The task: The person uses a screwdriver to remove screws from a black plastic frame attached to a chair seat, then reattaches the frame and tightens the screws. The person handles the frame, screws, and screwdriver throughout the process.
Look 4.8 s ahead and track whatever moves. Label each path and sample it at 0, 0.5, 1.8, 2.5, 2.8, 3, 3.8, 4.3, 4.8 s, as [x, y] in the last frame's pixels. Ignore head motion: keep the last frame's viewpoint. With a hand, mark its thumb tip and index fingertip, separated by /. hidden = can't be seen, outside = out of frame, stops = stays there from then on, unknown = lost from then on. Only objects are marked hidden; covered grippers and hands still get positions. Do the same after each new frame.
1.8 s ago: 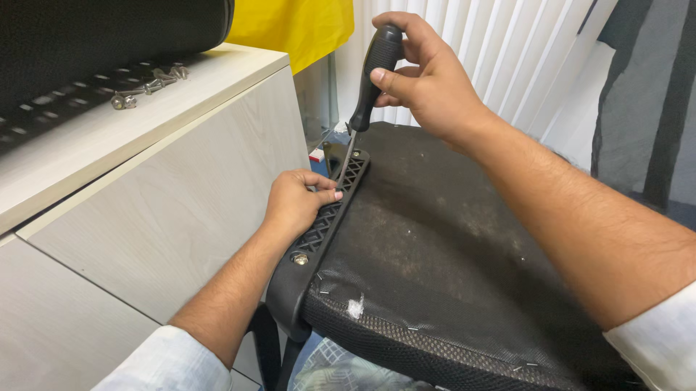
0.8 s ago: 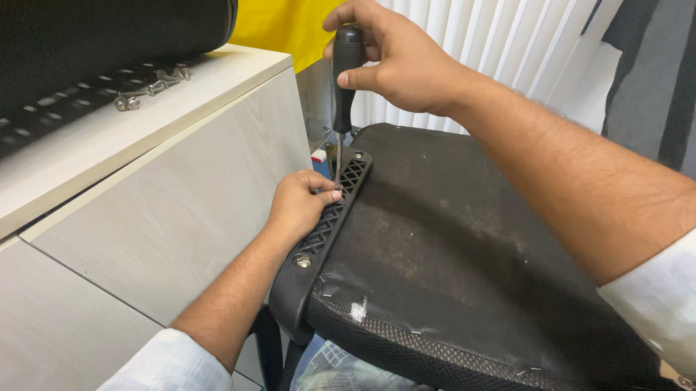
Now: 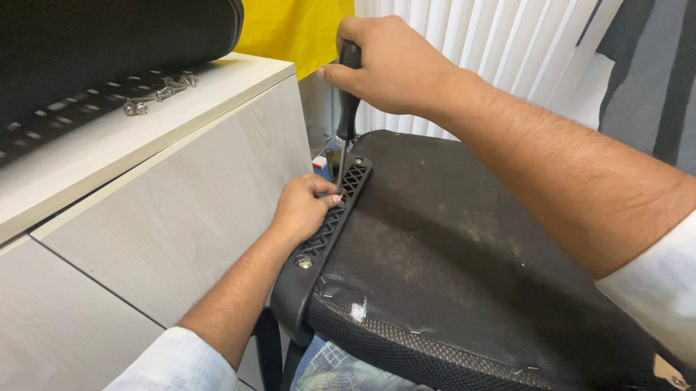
right hand: [326, 74]/[341, 49] [318, 79]/[349, 64] [352, 85]/[351, 68] [331, 75]/[351, 72] [345, 72]/[351, 70] [331, 75]/[346, 68] [318, 77]/[353, 68] [322, 85]/[353, 77] [327, 90]/[346, 79]

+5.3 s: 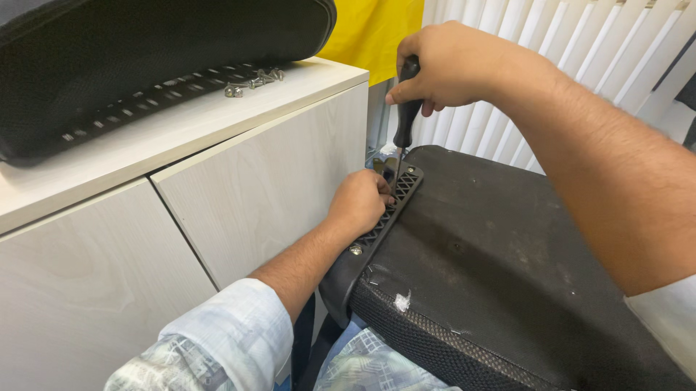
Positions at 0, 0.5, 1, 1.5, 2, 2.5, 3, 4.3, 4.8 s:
right hand: [396, 98]/[414, 88] [411, 96]/[420, 78] [422, 93]/[423, 73] [412, 91]/[427, 83] [403, 91]/[417, 80] [396, 89]/[427, 85] [396, 94]/[426, 89] [410, 96]/[427, 89] [411, 87]/[437, 102]

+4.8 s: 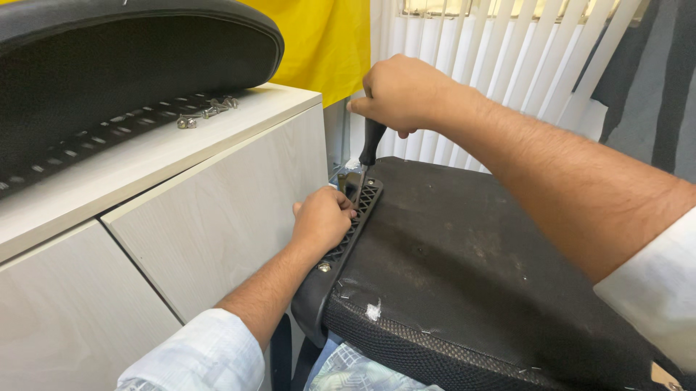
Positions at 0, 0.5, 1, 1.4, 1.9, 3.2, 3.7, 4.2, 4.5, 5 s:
right hand: [361, 104]/[387, 116] [367, 114]/[388, 111] [373, 118]/[377, 99] [371, 118]/[388, 100] [360, 123]/[372, 114] [366, 111]/[403, 116] [367, 120]/[381, 101] [377, 120]/[374, 98] [362, 117]/[376, 111] [371, 120]/[375, 101]

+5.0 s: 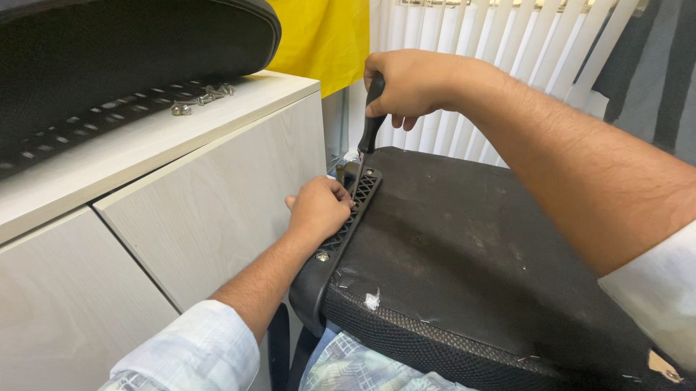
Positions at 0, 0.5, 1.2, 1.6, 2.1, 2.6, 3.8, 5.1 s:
right hand: [369, 108]/[374, 89] [372, 112]/[378, 78] [377, 113]/[375, 83] [364, 97]/[395, 103] [373, 109]/[374, 96] [369, 110]/[365, 81] [368, 109]/[376, 84] [366, 110]/[370, 86]

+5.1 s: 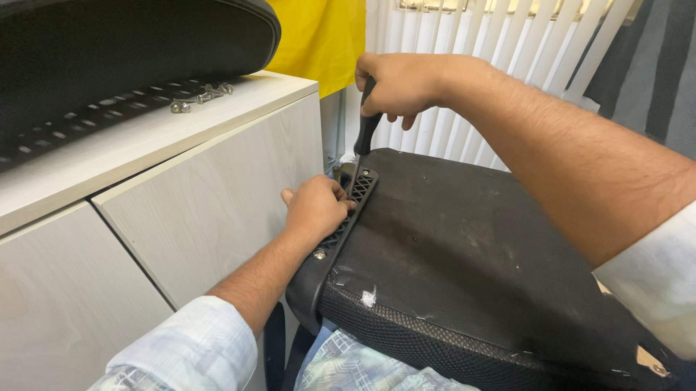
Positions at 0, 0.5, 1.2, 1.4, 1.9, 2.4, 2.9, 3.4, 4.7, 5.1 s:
left hand: [350, 205]/[342, 208] [338, 204]/[343, 205] [337, 205]/[344, 205] [339, 204]/[345, 206] [345, 203]/[343, 208] [341, 198]/[343, 208] [340, 204]/[344, 206] [345, 202]/[344, 207] [334, 209]/[340, 209] [345, 206]/[341, 207]
right hand: [364, 112]/[368, 88] [354, 100]/[387, 101] [367, 111]/[381, 93] [370, 112]/[373, 92] [356, 117]/[355, 82] [359, 103]/[381, 99] [344, 108]/[375, 101] [364, 108]/[371, 99] [361, 110]/[360, 93] [355, 99]/[383, 105]

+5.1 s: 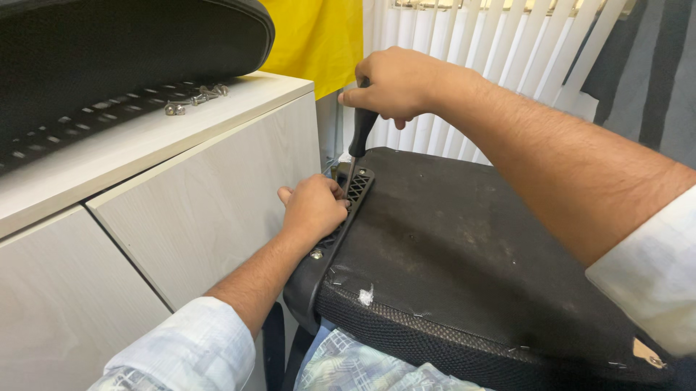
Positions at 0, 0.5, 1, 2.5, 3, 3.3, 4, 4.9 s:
right hand: [351, 98]/[380, 102] [336, 104]/[364, 94] [355, 106]/[364, 86] [358, 114]/[357, 98] [362, 120]/[360, 87] [346, 109]/[382, 102] [349, 103]/[383, 93] [362, 108]/[360, 86]

